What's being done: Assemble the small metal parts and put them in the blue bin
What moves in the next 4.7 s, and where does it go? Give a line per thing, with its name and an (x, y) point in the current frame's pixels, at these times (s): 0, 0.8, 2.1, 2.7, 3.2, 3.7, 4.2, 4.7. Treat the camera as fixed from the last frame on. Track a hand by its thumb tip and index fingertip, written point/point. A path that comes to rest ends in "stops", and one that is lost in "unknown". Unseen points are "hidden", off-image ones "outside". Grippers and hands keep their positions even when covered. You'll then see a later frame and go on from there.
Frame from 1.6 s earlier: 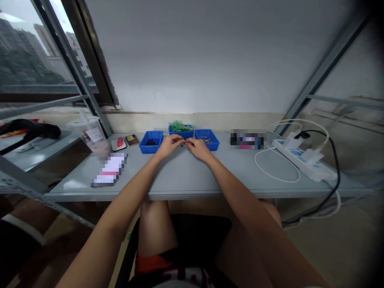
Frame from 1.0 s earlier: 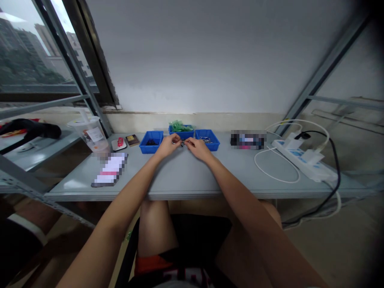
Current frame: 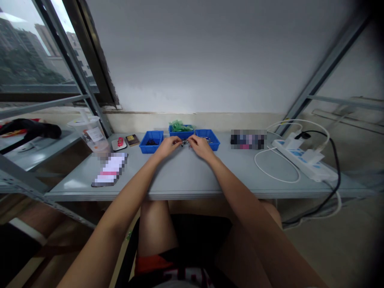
small metal clip assembly: (185, 141) (184, 143) (210, 129) (217, 128) (217, 128) (214, 128) (194, 137) (186, 141)
right hand: (188, 139)/(187, 143) (186, 146)/(184, 150) (213, 128)/(209, 131) (218, 126)/(216, 127) (218, 125)/(215, 127) (217, 126)/(213, 127) (195, 137)/(193, 136) (188, 143)/(186, 144)

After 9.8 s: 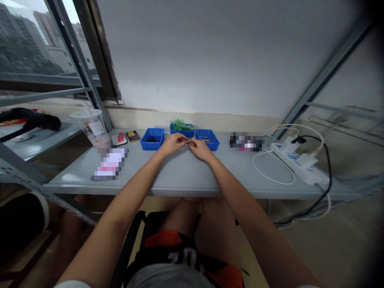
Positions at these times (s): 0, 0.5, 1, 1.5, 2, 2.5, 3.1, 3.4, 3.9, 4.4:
small silver metal piece: hidden hidden hidden (187, 148) (186, 147) (187, 146) (188, 143) stops
small dark metal part: hidden hidden hidden (182, 148) (182, 147) (183, 146) (184, 143) stops
left hand: (186, 142)/(187, 141) (166, 134)/(167, 131) (182, 149)/(184, 148) (182, 151)/(184, 148) (183, 151)/(183, 152) (183, 148)/(183, 149) (185, 147)/(184, 148) (186, 142)/(186, 142) stops

